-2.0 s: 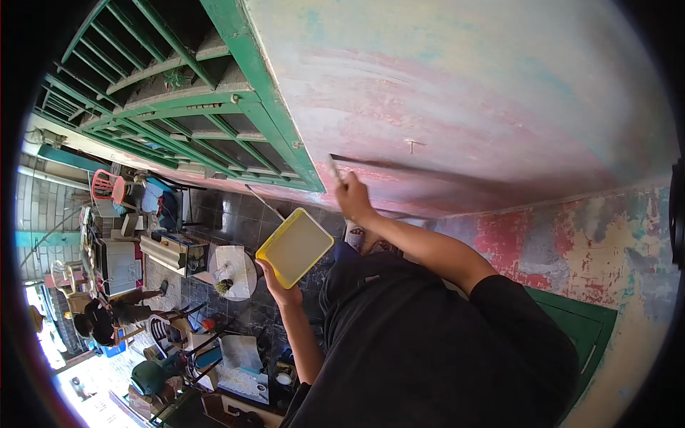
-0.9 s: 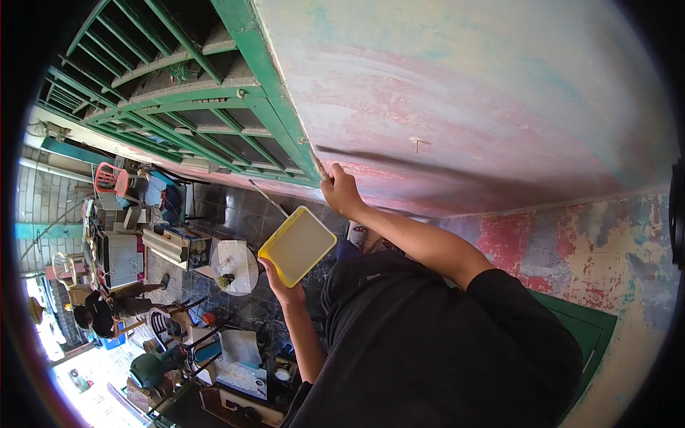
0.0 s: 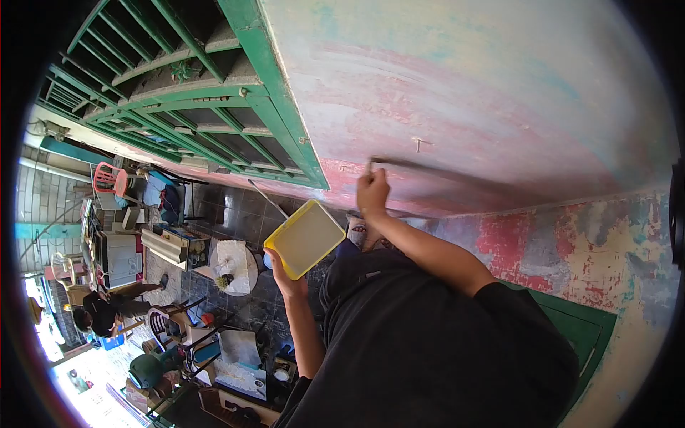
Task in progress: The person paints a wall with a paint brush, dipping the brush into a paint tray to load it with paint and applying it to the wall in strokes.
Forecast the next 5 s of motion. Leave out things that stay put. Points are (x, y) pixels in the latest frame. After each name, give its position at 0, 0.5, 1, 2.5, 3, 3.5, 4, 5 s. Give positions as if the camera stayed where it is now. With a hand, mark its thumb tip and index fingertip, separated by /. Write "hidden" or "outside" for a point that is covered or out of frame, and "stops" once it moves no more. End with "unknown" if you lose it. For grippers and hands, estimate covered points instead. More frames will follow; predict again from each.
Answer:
wooden paint brush with red tip: (369, 171) (399, 172) (376, 167) (329, 174) (346, 176) (358, 174) (326, 171) (347, 181)
yellow paint tray: (305, 239) (306, 236) (307, 233) (296, 252) (295, 254) (296, 250) (299, 247) (305, 244)
right hand: (364, 173)/(369, 177) (395, 177)/(402, 183) (370, 169)/(377, 177) (333, 185)/(340, 179) (343, 185)/(350, 187) (357, 180)/(363, 182) (327, 178)/(335, 178) (349, 189)/(357, 192)

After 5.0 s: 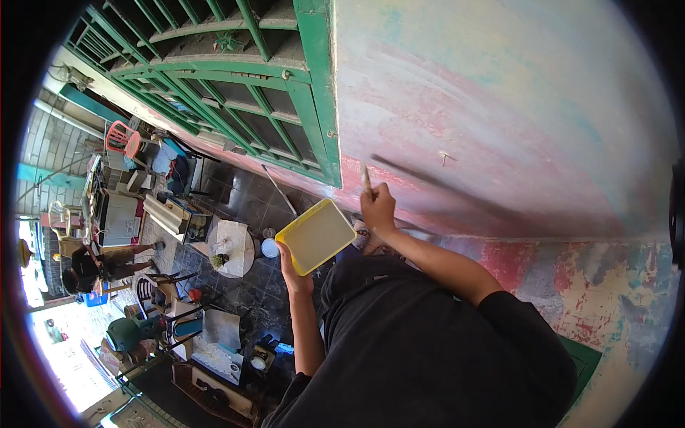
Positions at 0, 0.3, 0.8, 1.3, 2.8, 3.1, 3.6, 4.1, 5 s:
wooden paint brush with red tip: (367, 182) (362, 160) (354, 155) (358, 148) (407, 167) (408, 206) (442, 207) (433, 208) (501, 249)
yellow paint tray: (316, 236) (318, 235) (319, 234) (324, 232) (329, 226) (323, 228) (326, 229) (370, 223) (462, 245)
left hand: (277, 245)/(293, 231) (277, 244)/(296, 230) (280, 242)/(297, 228) (284, 236)/(303, 223) (288, 228)/(309, 216) (283, 232)/(302, 220) (285, 232)/(304, 219) (333, 211)/(355, 207) (454, 216)/(462, 225)
right hand: (368, 190)/(375, 194) (360, 165)/(368, 170) (351, 163)/(360, 167) (360, 162)/(369, 167) (405, 175)/(410, 180) (405, 212)/(413, 215) (438, 213)/(443, 218) (435, 221)/(438, 225) (505, 262)/(503, 269)

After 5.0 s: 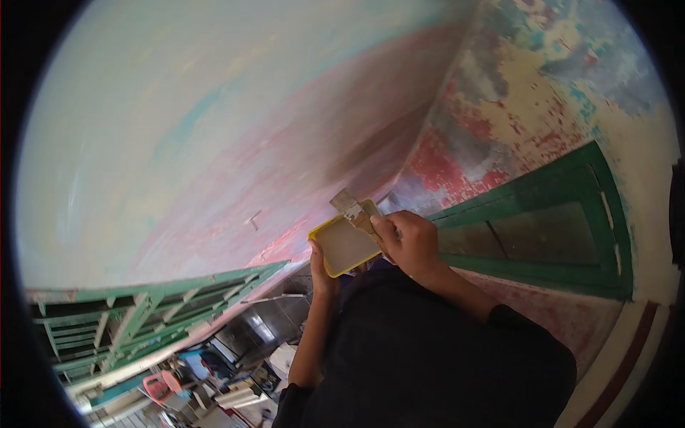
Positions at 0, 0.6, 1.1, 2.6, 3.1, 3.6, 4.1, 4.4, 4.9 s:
wooden paint brush with red tip: (362, 219) (403, 209) (409, 200) (395, 221) (395, 223) (384, 231) (378, 235) stops
yellow paint tray: (347, 242) (387, 220) (394, 208) (383, 222) (384, 223) (375, 229) stops
left hand: (309, 240)/(332, 227) (350, 208)/(368, 203) (359, 192)/(377, 190) (361, 200)/(373, 205) (370, 209)/(375, 211) (365, 219)/(368, 219) stops
right hand: (378, 223)/(387, 226) (463, 193)/(444, 203) (462, 200)/(440, 209) (446, 230)/(429, 236) (430, 232)/(423, 238) (405, 243)/(407, 248) (389, 251)/(394, 254) stops

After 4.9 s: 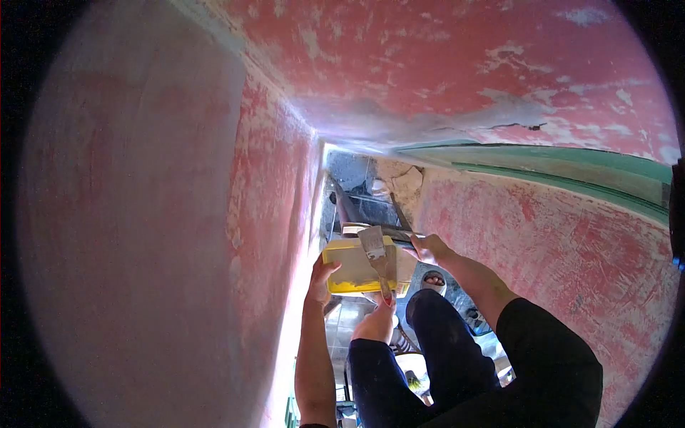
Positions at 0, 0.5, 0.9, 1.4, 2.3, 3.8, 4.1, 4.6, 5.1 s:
wooden paint brush with red tip: (379, 263) (376, 253) (365, 249) (364, 259) (367, 271) (374, 332) (384, 353) (389, 363) (380, 360)
yellow paint tray: (359, 265) (359, 253) (349, 253) (354, 269) (355, 284) (372, 341) (382, 360) (388, 369) (383, 366)
left hand: (337, 264)/(339, 249) (337, 251)/(343, 239) (327, 257)/(332, 243) (325, 272)/(332, 258) (328, 293)/(333, 273) (359, 358)/(356, 343) (371, 375)/(367, 361) (377, 383)/(374, 371) (375, 381)/(370, 369)
right hand: (406, 252)/(414, 240) (409, 248)/(416, 241) (407, 254)/(420, 247) (397, 249)/(408, 237) (388, 251)/(399, 241) (390, 256)/(401, 240) (391, 252)/(402, 237) (400, 256)/(409, 239) (400, 256)/(409, 237)

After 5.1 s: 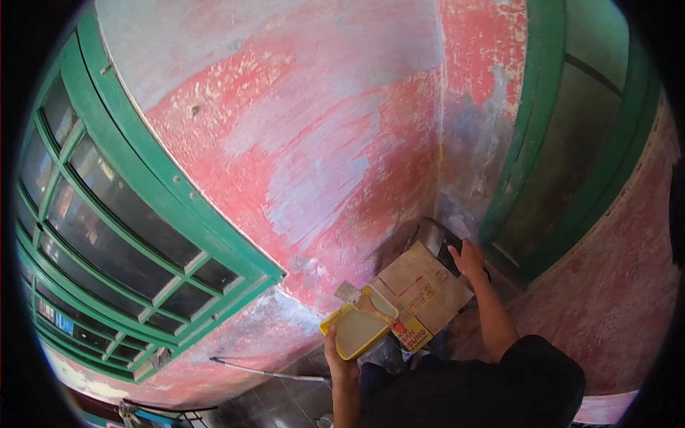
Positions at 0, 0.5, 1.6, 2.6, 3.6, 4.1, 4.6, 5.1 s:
wooden paint brush with red tip: (366, 305) (363, 284) (377, 261) (367, 278) (379, 279) (367, 279) (361, 282) (361, 285)
yellow paint tray: (359, 324) (351, 304) (357, 305) (356, 303) (355, 305) (352, 305) (349, 306) (344, 307)
left hand: (330, 331)/(340, 320) (322, 304)/(335, 299) (327, 305)/(341, 305) (333, 303)/(342, 306) (331, 305)/(340, 307) (329, 306)/(339, 310) (324, 306)/(335, 310) (317, 307)/(330, 308)
right hand: (451, 248)/(465, 241) (385, 276)/(390, 268) (397, 271)/(398, 260) (366, 276)/(374, 272) (382, 272)/(399, 258) (365, 279)/(373, 271) stops

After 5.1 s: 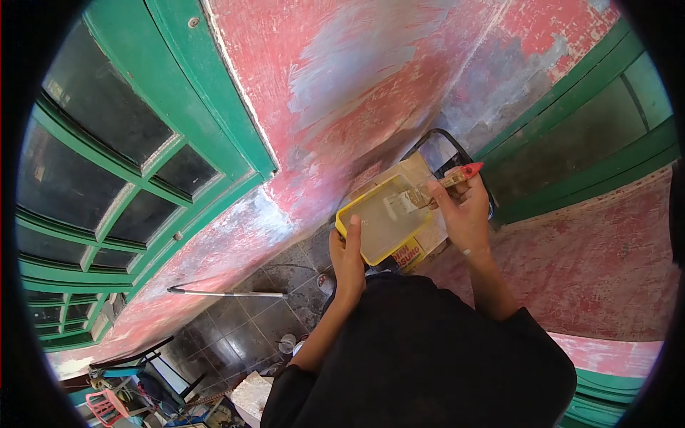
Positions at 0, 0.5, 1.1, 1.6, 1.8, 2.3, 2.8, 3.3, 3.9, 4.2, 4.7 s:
wooden paint brush with red tip: (425, 194) (400, 201) (376, 208) (388, 190) (402, 167) (432, 0) hidden outside (373, 129) (372, 137) (387, 126)
yellow paint tray: (383, 219) (348, 230) (328, 235) (332, 227) (339, 215) (344, 191) (322, 199) (310, 188) (327, 175) (333, 179) (335, 181)
left hand: (352, 219)/(357, 220) (311, 229)/(326, 228) (287, 233)/(308, 228) (290, 224)/(310, 220) (295, 213)/(314, 205) (300, 191)/(319, 185) (280, 205)/(298, 197) (262, 194)/(283, 181) (280, 172)/(301, 167) (288, 176)/(308, 171) (290, 178)/(308, 173)
right hand: (434, 184)/(444, 175) (417, 190)/(418, 188) (395, 196)/(397, 194) (408, 188)/(397, 186) (423, 169)/(413, 164) (460, 12)/outside unknown

